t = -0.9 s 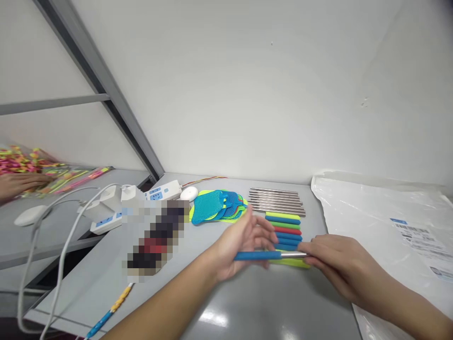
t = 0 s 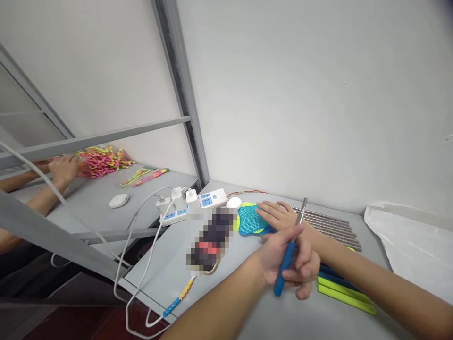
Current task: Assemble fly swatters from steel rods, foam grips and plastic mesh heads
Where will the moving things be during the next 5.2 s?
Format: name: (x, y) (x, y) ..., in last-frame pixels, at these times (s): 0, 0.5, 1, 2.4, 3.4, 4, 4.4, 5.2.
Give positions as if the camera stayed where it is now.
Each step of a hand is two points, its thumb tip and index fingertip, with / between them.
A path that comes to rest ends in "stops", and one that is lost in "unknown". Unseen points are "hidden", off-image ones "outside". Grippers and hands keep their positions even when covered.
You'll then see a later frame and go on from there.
steel rod with blue foam grip: (291, 247) (296, 261) (319, 285) (322, 280) (302, 253) (292, 279) (294, 279) (300, 278)
blue plastic mesh swatter head: (251, 219) (266, 219) (376, 218) (391, 236) (422, 235) (404, 244) (396, 252) (395, 268)
left hand: (301, 224)/(298, 265) (314, 249)/(305, 283) (336, 257)/(359, 305) (338, 261)/(364, 292) (317, 227)/(324, 241) (308, 249)/(301, 255) (314, 250)/(303, 255) (318, 252)/(306, 261)
right hand: (261, 232)/(254, 216) (286, 227)/(273, 222) (391, 223)/(381, 225) (400, 251)/(402, 281) (433, 239)/outside (414, 245)/(440, 261) (414, 255)/(446, 270) (417, 262)/outside

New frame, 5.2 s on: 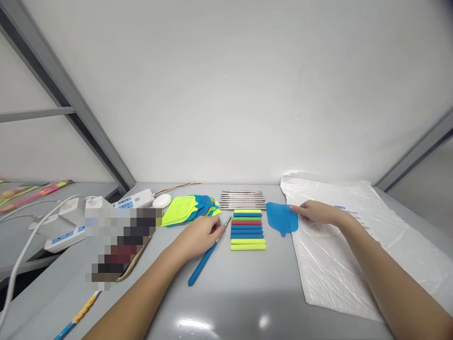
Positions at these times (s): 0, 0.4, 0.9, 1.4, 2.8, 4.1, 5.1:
steel rod with blue foam grip: (210, 251) (212, 249) (193, 282) (232, 298) (235, 305) (249, 279) (249, 284)
left hand: (226, 224)/(218, 235) (215, 254)/(206, 256) (171, 310)/(176, 309) (197, 316)/(197, 322) (193, 230)/(213, 257) (219, 280)/(212, 297) (218, 279)/(207, 304)
right hand: (290, 210)/(306, 218) (282, 203)/(290, 199) (216, 292)/(214, 266) (246, 300)/(257, 298) (255, 307)/(269, 316) (273, 280)/(274, 282) (274, 282)/(277, 286)

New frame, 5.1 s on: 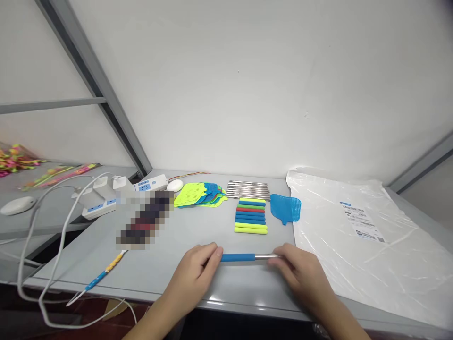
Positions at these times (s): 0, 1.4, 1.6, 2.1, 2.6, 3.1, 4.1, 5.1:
steel rod with blue foam grip: (249, 257) (237, 252) (238, 252) (238, 252) (237, 251) (238, 252) (237, 252) (236, 214)
blue plastic mesh swatter head: (285, 209) (285, 209) (285, 209) (285, 209) (285, 209) (285, 209) (285, 208) (298, 200)
left hand: (222, 250)/(212, 268) (237, 253)/(250, 250) (236, 253)/(250, 250) (238, 253)/(252, 250) (238, 253)/(251, 249) (239, 254)/(252, 251) (236, 256)/(246, 253) (252, 199)/(258, 213)
right hand: (271, 257)/(274, 262) (268, 258)/(266, 258) (269, 260)/(266, 258) (272, 262)/(265, 258) (270, 260)/(264, 257) (271, 262)/(266, 261) (283, 215)/(284, 197) (296, 188)/(293, 190)

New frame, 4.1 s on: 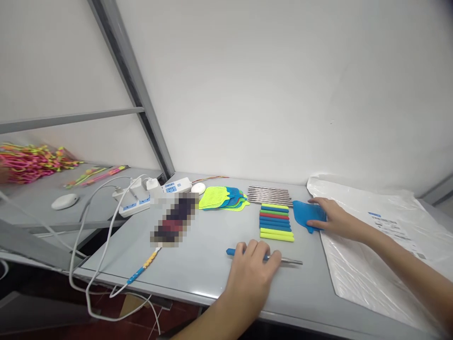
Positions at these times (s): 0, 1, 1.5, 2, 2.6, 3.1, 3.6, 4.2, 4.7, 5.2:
steel rod with blue foam grip: (266, 257) (267, 218) (274, 229) (276, 231) stops
blue plastic mesh swatter head: (309, 214) (323, 206) (321, 209) stops
left hand: (266, 260)/(277, 258) (283, 204)/(289, 218) (292, 215)/(298, 231) (294, 217)/(300, 232) (294, 218)/(299, 233) (294, 218)/(299, 234) (293, 217)/(299, 233) (294, 219)/(299, 234) (295, 219)/(300, 234) (297, 221)/(302, 236)
right hand: (309, 222)/(307, 204) (322, 195)/(317, 197) (319, 197)/(314, 200) (324, 195)/(319, 198) (324, 196)/(319, 198) stops

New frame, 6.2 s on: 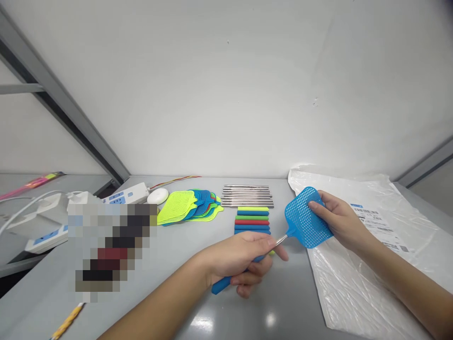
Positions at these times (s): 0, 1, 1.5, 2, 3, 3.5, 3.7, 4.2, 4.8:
steel rod with blue foam grip: (253, 262) (253, 258) (257, 262) (258, 255) (259, 257) (257, 268) (254, 267) (262, 274) (261, 274)
blue plastic mesh swatter head: (309, 217) (305, 210) (311, 205) (315, 193) (337, 187) (341, 191) (342, 193) (359, 195) (363, 199)
left hand: (279, 239)/(287, 260) (273, 239)/(279, 257) (277, 239)/(286, 258) (274, 232)/(281, 251) (274, 238)/(282, 258) (284, 243)/(284, 260) (282, 245)/(282, 263) (290, 251)/(288, 269) (291, 254)/(290, 272)
right hand: (308, 202)/(303, 202) (305, 206)/(307, 187) (290, 224)/(278, 212) (307, 203)/(289, 198) (301, 221)/(288, 218) (299, 221)/(295, 226) (297, 231)/(286, 230) (303, 227)/(305, 228) (299, 245)/(300, 239)

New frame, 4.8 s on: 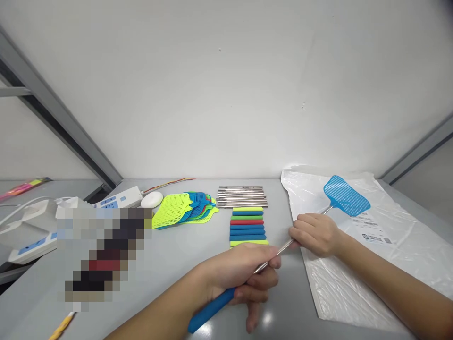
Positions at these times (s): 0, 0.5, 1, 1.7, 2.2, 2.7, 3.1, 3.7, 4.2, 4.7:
steel rod with blue foam grip: (256, 271) (253, 268) (252, 266) (253, 265) (257, 264) (256, 264) (251, 260) (254, 261) (257, 264) (250, 260)
blue plastic mesh swatter head: (347, 195) (347, 193) (345, 183) (364, 178) (364, 178) (369, 170) (361, 165) (376, 162) (383, 162) (382, 156)
left hand: (283, 250)/(282, 267) (278, 252)/(277, 264) (276, 249)/(275, 263) (273, 245)/(277, 263) (280, 243)/(281, 261) (279, 242)/(279, 261) (274, 241)/(275, 257) (275, 243)/(274, 258) (277, 241)/(278, 261) (273, 240)/(274, 259)
right hand: (291, 242)/(292, 236) (293, 226)/(301, 227) (286, 227)/(291, 224) (291, 221)/(294, 223) (281, 237)/(283, 236) (290, 223)/(295, 224) (289, 222)/(286, 221) (296, 216)/(294, 221) (289, 230)/(285, 232) (283, 237)/(279, 230)

